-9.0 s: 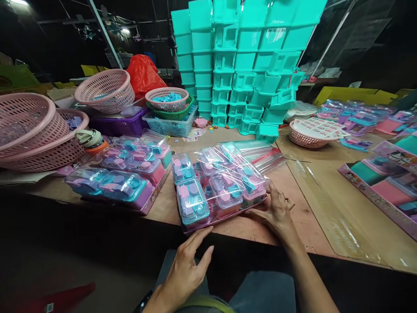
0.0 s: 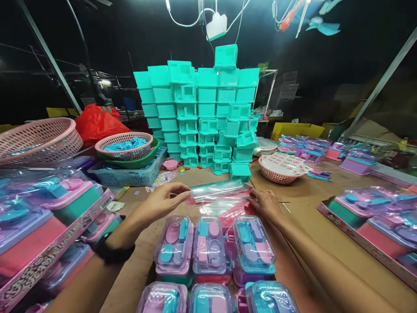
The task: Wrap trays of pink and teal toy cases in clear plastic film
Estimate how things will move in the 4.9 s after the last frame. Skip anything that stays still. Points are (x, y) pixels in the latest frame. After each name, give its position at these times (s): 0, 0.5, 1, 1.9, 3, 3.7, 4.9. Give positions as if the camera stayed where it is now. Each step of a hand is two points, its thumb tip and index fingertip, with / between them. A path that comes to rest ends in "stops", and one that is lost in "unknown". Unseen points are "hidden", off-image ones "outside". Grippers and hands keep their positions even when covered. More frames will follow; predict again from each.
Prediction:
stack of clear film sheets with red edges: (220, 199) (228, 201) (227, 201) (286, 205) (281, 215) (288, 226) (288, 226)
clear plastic film sheet: hidden hidden hidden hidden (298, 207) (382, 166) hidden
left hand: (193, 193)/(192, 195) (210, 196)/(208, 185) (217, 198)/(219, 194) (281, 207)/(266, 214) (261, 208)/(255, 206) (384, 207)/(364, 203) unknown
right hand: (247, 199)/(247, 200) (257, 200)/(258, 199) (247, 204)/(250, 205) (289, 203)/(283, 190) (303, 191)/(304, 195) outside unknown

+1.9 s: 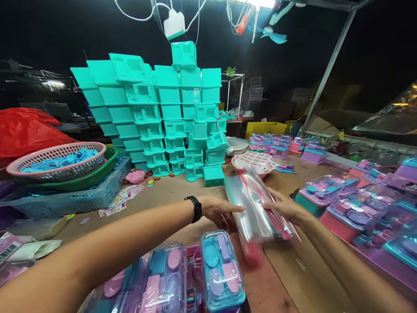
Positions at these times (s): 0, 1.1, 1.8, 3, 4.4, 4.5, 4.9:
stack of clear film sheets with red edges: (255, 209) (250, 223) (256, 235) stops
clear plastic film sheet: hidden (268, 207) (329, 166) hidden hidden hidden hidden
left hand: (251, 212)/(238, 221) (232, 216)/(226, 214) (337, 215)/(319, 208) unknown
right hand: (260, 204)/(254, 191) (271, 191)/(272, 194) (393, 182)/(380, 182) unknown

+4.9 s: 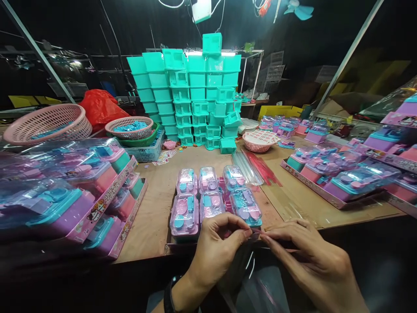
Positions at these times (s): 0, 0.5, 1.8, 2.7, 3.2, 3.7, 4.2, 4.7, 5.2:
clear plastic film sheet: (251, 261) (246, 264) (244, 267) (244, 267) (227, 253) (225, 256) (221, 255) (222, 258) (216, 254)
red backing strip: (255, 233) (253, 237) (247, 240) (249, 251) (311, 237) (295, 243) hidden hidden hidden
left hand: (252, 231)/(251, 232) (249, 232)/(247, 235) (244, 235)/(241, 228) (244, 236)/(250, 241) (198, 207)/(198, 210) (184, 205)/(181, 205) (179, 217)/(175, 214) (185, 215)/(183, 215) (177, 225)/(176, 228)
right hand: (267, 241)/(267, 241) (267, 251)/(268, 255) (241, 242)/(243, 242) (249, 237)/(249, 242) (344, 243)/(345, 244) (322, 258)/(321, 251) (276, 272)/(284, 294) (264, 268)/(255, 260) (252, 241)/(242, 232)

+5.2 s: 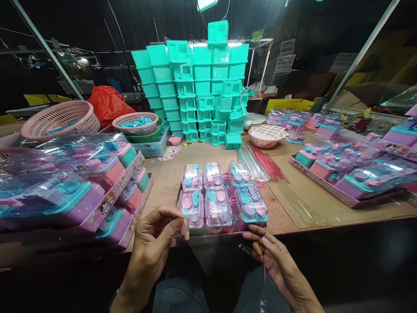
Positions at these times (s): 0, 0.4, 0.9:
left hand: (183, 218)/(182, 221) (176, 230)/(175, 235) (165, 251)/(165, 254)
right hand: (257, 236)/(247, 227) (250, 231)/(249, 230) (254, 233)/(252, 232)

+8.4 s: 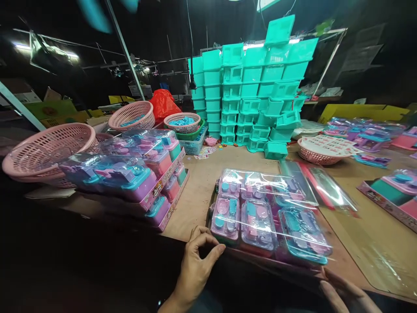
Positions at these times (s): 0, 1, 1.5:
left hand: (224, 243)/(218, 249) (218, 252)/(213, 267) (219, 250)/(212, 257)

